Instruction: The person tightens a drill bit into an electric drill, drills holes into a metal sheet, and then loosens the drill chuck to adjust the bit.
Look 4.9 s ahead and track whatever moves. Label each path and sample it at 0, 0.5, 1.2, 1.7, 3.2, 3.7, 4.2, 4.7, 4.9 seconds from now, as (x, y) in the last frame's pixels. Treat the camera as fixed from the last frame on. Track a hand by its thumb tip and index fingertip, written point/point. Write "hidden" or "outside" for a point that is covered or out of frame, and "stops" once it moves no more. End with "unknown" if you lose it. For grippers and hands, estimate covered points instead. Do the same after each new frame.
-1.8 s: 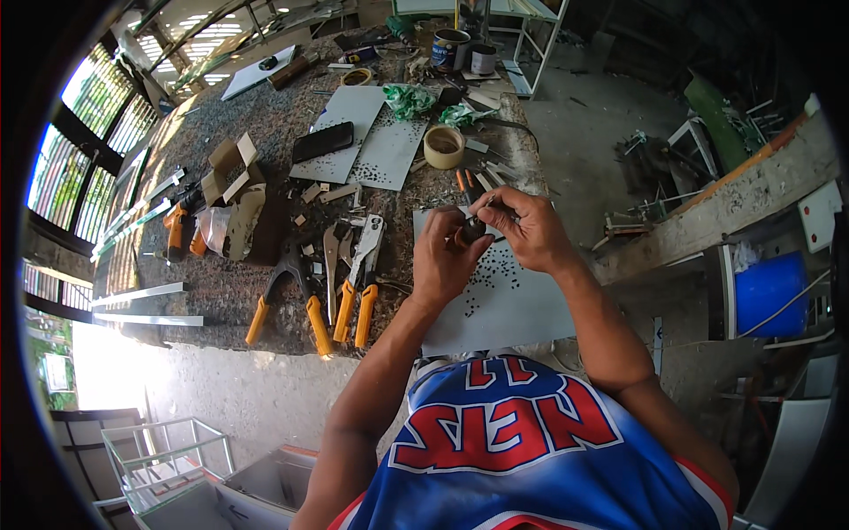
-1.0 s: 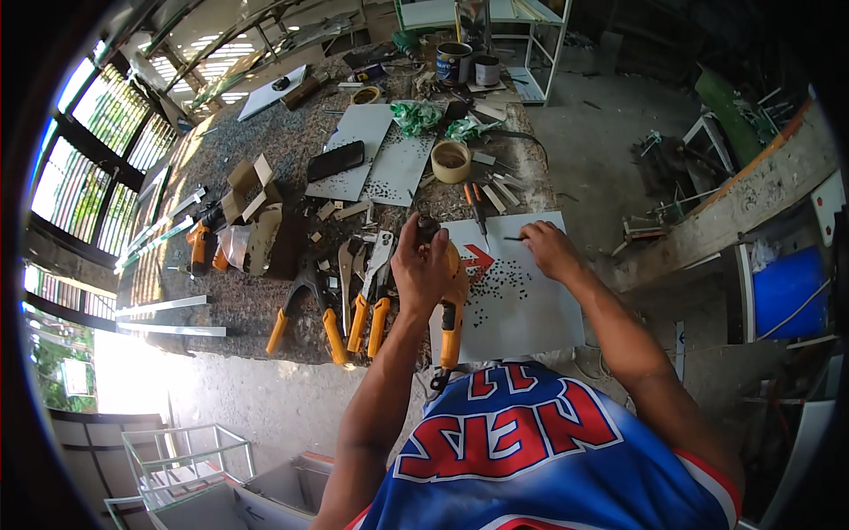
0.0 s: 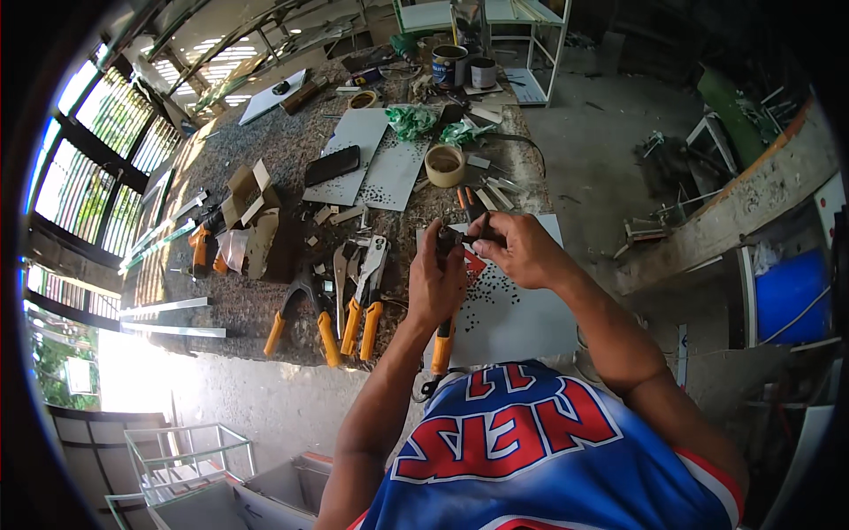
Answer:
yellow electric drill: (448, 276) (458, 265) (449, 249) (443, 246) (444, 244) (450, 243) (451, 246) (448, 247) (444, 248)
black T-shaped chuck key: (478, 236) (483, 233) (472, 239) (467, 237) (478, 234) (485, 236) (483, 253) (465, 253) (470, 263)
orange and black screwdriver: (468, 203) (468, 203) (468, 203) (468, 203) (542, 174) (576, 197) (528, 220) (582, 198) (515, 245)
left hand: (457, 251)/(439, 221) (492, 263)/(444, 223) (484, 246)/(438, 225) (480, 244)/(430, 228) (481, 248)/(440, 231) (485, 249)/(446, 233) (486, 254)/(448, 237) (482, 255)/(445, 240) (476, 260)/(442, 242)
right hand: (479, 244)/(476, 233) (481, 241)/(476, 237) (468, 220)/(478, 242) (467, 207)/(476, 243) (580, 230)/(576, 229) (589, 245)/(586, 245) (576, 261)/(578, 266) (581, 257)/(569, 272) (556, 284)/(548, 298)

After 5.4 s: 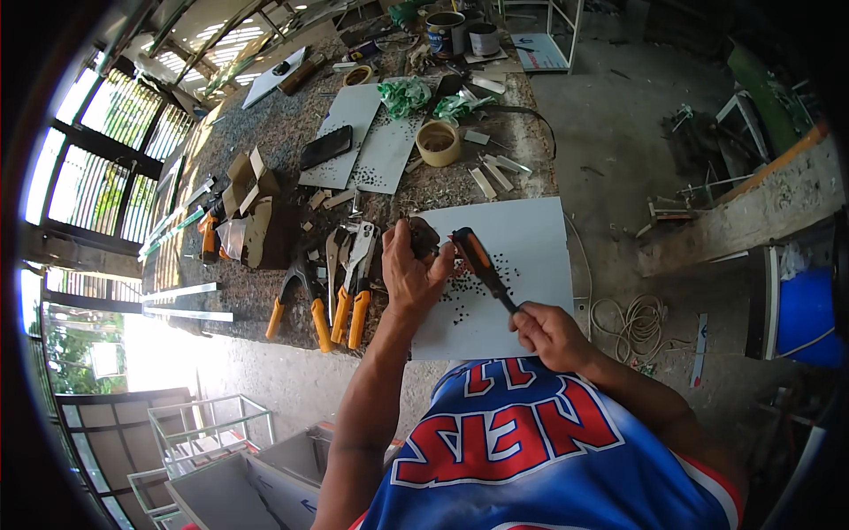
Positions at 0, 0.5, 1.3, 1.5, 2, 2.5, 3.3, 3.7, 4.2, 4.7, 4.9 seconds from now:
yellow electric drill: (422, 241) (427, 243) (424, 242) (420, 242) (418, 241) (420, 239) (443, 246) (425, 231) (449, 245) (419, 233) (475, 284)
black T-shaped chuck key: (443, 250) hidden hidden hidden hidden (439, 249) (459, 258) (531, 216) (443, 180) (367, 155) (367, 155)
orange and black screwdriver: (483, 268) (569, 225) (558, 236) (533, 234) (488, 258) (511, 237) (467, 234) (467, 234) (416, 188) (349, 179) (349, 179)
left hand: (455, 242)/(419, 234) (456, 247)/(432, 239) (457, 251)/(426, 240) (451, 250)/(424, 240) (448, 249)/(422, 236) (455, 249)/(422, 234) (475, 273)/(440, 221) (452, 242)/(420, 205) (464, 252)/(438, 221) (434, 233)/(415, 218) (451, 241)/(444, 227)
right hand: (516, 317)/(515, 331) (544, 290)/(537, 312) (535, 301)/(527, 326) (554, 281)/(545, 302) (530, 301)/(526, 322) (525, 274)/(530, 289) (456, 252)/(463, 251) (523, 196)/(531, 211) (445, 195)/(448, 182) (484, 288)/(481, 268) (485, 333)/(492, 288)

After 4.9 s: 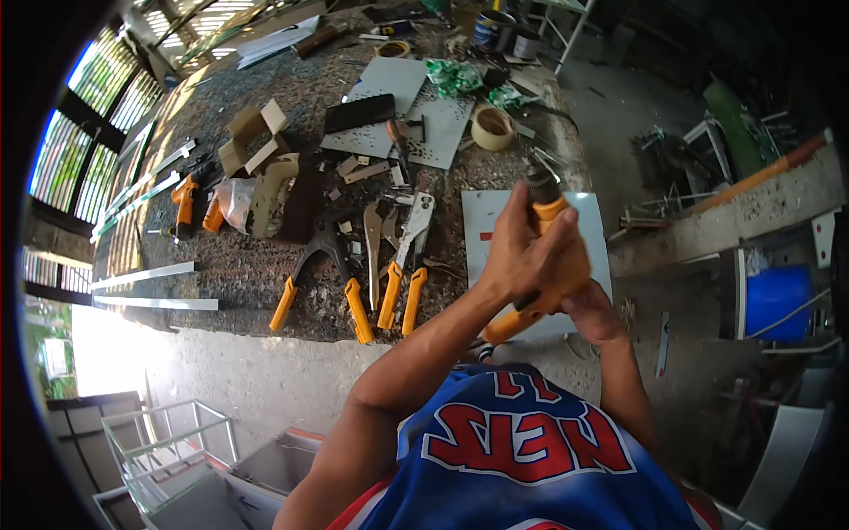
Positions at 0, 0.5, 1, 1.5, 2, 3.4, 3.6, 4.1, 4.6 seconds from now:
yellow electric drill: (562, 258) (682, 332) (710, 413) (700, 359) (627, 300) (599, 258) (593, 260) (597, 254) (591, 268)
small aluminum bracket: (532, 173) (532, 173) (515, 169) (531, 272) (530, 276) stops
left hand: (570, 213)/(550, 201) (646, 283)/(647, 261) (511, 170)/(516, 167) (521, 277)/(521, 271) (515, 282)/(515, 279) (513, 288)/(517, 290) stops
right hand: (561, 306)/(552, 267) (656, 389)/(658, 340) (678, 448)/(693, 413) (686, 409)/(704, 370) (657, 342)/(649, 274) (640, 287)/(602, 239) (637, 288)/(599, 241) (638, 279)/(601, 234) (639, 295)/(600, 246)

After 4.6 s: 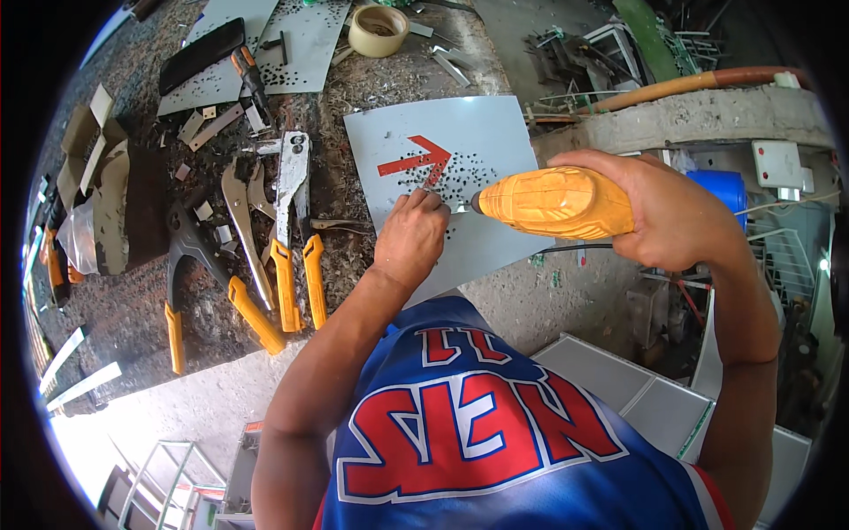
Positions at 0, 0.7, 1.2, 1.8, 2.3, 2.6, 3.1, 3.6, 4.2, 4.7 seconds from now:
yellow electric drill: (554, 201) (555, 212) (656, 196) (629, 245) (581, 227) (567, 221) (567, 213) (561, 218) (549, 209) (552, 215)
small aluminum bracket: (458, 208) (457, 209) (440, 179) (457, 194) (451, 205) (453, 206) stops
left hand: (434, 226)/(437, 224) (432, 222)/(436, 223) (435, 205)/(435, 209) (439, 193)/(427, 191) (433, 197)/(426, 198) (428, 196)/(427, 199) (428, 198)/(429, 199) stops
right hand: (621, 235)/(565, 172) (609, 245)/(555, 179) (699, 263)/(697, 174) (662, 295)/(656, 223) (629, 272)/(595, 197) (620, 264)/(580, 191) (623, 253)/(580, 183) (611, 254)/(577, 182) (614, 237)/(556, 177) (613, 244)/(560, 183)

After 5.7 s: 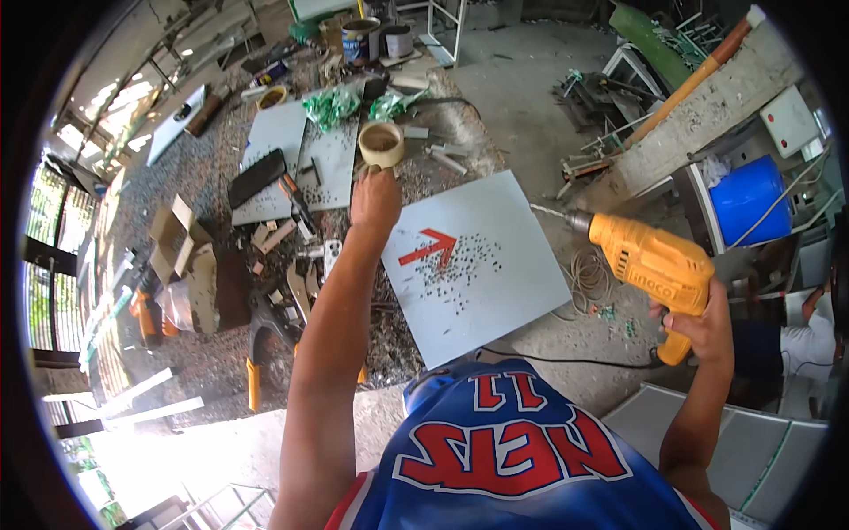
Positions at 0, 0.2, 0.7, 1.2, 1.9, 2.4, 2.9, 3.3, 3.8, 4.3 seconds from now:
yellow electric drill: (650, 261) (654, 271) (648, 268) (569, 285) (545, 296) (534, 281) (533, 285) (536, 294) (521, 304) (522, 295)
small aluminum bracket: (390, 198) (376, 184) stops
small aluminum bracket: (448, 163) (448, 163) (461, 272) (466, 296) (471, 295) stops
left hand: (394, 179)/(396, 174) (433, 164)/(439, 159) (449, 287)/(448, 281) (459, 310)/(459, 304) (460, 312)/(465, 305) stops
right hand: (669, 320)/(671, 268) (671, 322)/(671, 277) (672, 306)/(663, 268) (624, 304)/(582, 246) (602, 317)/(551, 258) (598, 297)/(531, 246) (600, 298)/(536, 249) (607, 310)/(548, 258) (581, 318)/(519, 267) (586, 309)/(525, 264)

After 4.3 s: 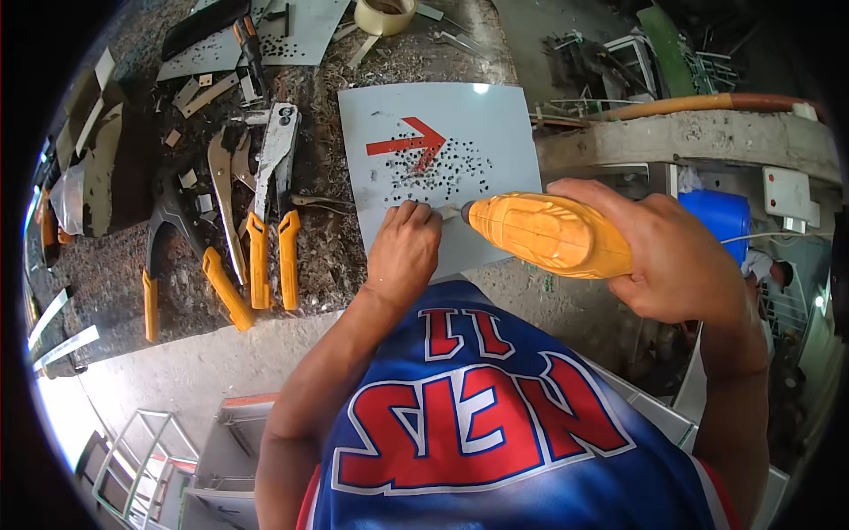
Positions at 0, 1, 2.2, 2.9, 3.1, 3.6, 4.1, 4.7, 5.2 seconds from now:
yellow electric drill: (549, 235) (627, 240) (571, 214) (556, 211) (556, 210) (553, 212) (666, 216) (638, 253) (628, 233)
small aluminum bracket: (448, 212) (428, 171) (450, 200) (453, 199) (455, 198) (452, 198) (424, 113) (365, 52) (365, 52)
small aluminum bracket: (456, 42) (456, 42) (456, 42) (456, 42) (456, 42) (456, 42) (456, 42) (456, 49) (436, 188)
left hand: (426, 234)/(433, 224) (410, 183)/(392, 176) (426, 203)/(428, 205) (431, 204)/(432, 206) (431, 204)/(432, 206) (426, 200)/(426, 203) (407, 116)/(398, 114) (450, 47)/(447, 46) (433, 198)/(430, 191)
right hand: (621, 274)/(564, 199) (664, 284)/(657, 214) (627, 261)/(586, 178) (626, 241)/(564, 165) (626, 244)/(565, 169) (616, 242)/(559, 174) (690, 280)/(695, 211) (649, 294)/(652, 250) (646, 276)/(646, 229)

